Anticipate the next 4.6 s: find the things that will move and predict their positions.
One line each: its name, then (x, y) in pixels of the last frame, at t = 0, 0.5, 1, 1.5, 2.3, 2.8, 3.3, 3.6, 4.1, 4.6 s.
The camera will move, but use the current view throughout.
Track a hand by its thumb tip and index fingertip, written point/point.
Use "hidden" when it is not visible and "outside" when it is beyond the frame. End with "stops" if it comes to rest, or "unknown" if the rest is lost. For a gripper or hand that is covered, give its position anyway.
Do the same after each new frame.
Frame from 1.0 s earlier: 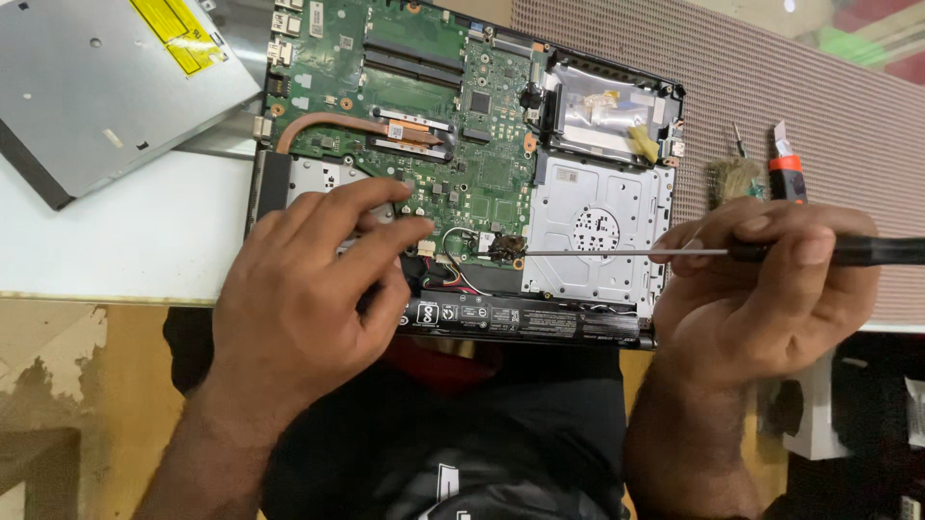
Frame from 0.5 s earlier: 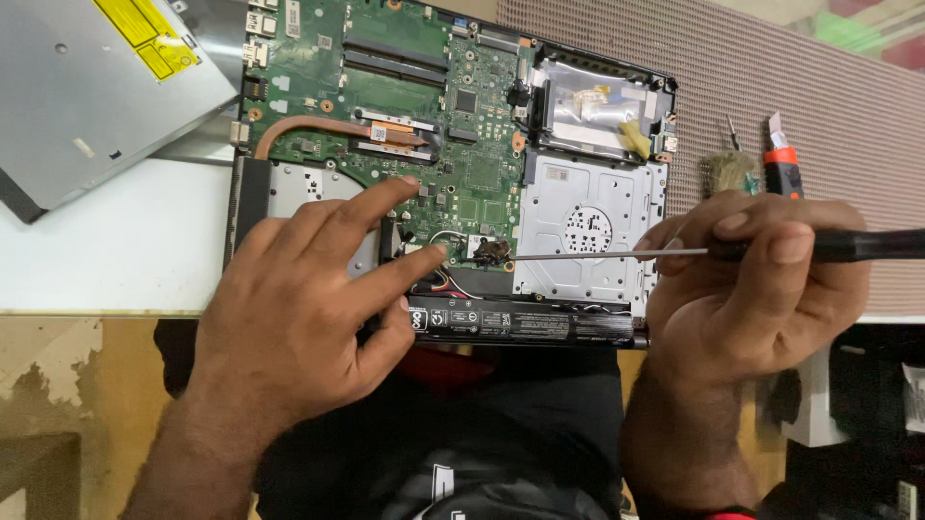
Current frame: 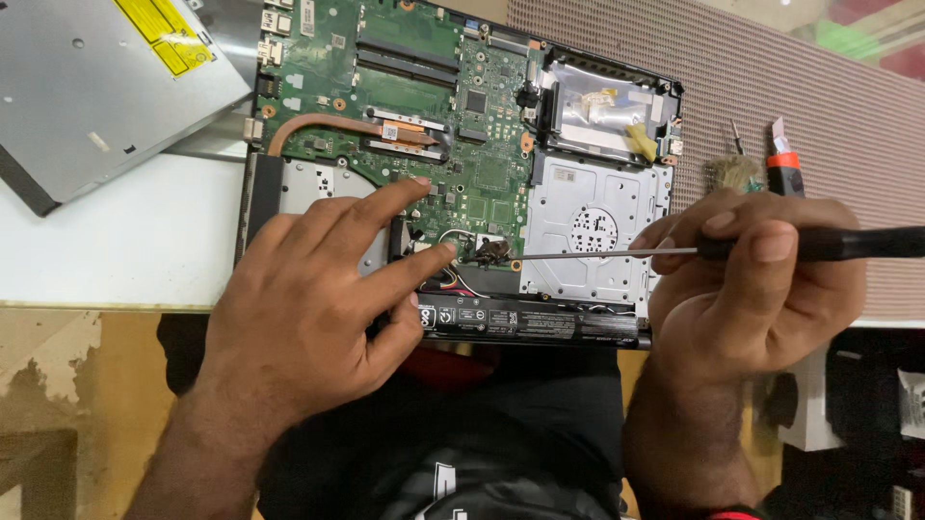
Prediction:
long black-handled screwdriver with a magnet clump of screws: (711, 250) (714, 254) (767, 281) (791, 389) (791, 420) (790, 463) (823, 403) (804, 301) (706, 222) (676, 208)
left hand: (409, 299)/(444, 246) (409, 301)/(443, 245) (412, 284)/(428, 264) (438, 414)/(476, 399) (446, 421)/(462, 407) (451, 408)/(461, 392) (433, 405)/(446, 339) (439, 293)/(461, 263) (442, 273)/(455, 250) (446, 273)/(451, 254)
right hand: (777, 228)/(735, 232) (784, 231)/(740, 229) (861, 272)/(795, 262) (902, 390)/(800, 366) (901, 433)/(807, 395) (878, 510)/(810, 440) outside/(852, 388) (907, 305)/(835, 273) (772, 176)/(717, 183) (728, 152)/(691, 174)

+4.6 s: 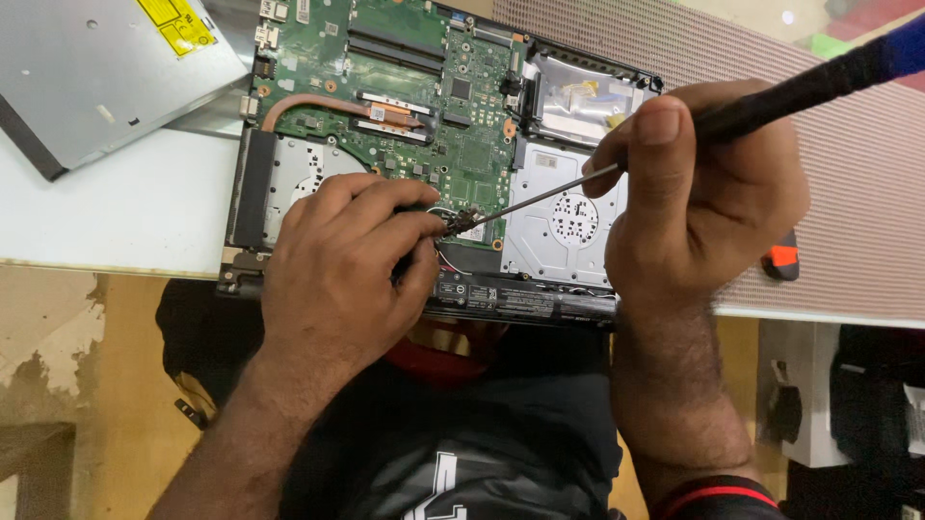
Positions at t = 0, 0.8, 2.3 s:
long black-handled screwdriver with a magnet clump of screws: (630, 162) (629, 165) (561, 145)
left hand: (428, 245)/(434, 227) (427, 241)/(433, 228) (483, 230)/(480, 205)
right hand: (670, 101)/(646, 132) (671, 107)/(643, 135) (624, 171)/(637, 81)

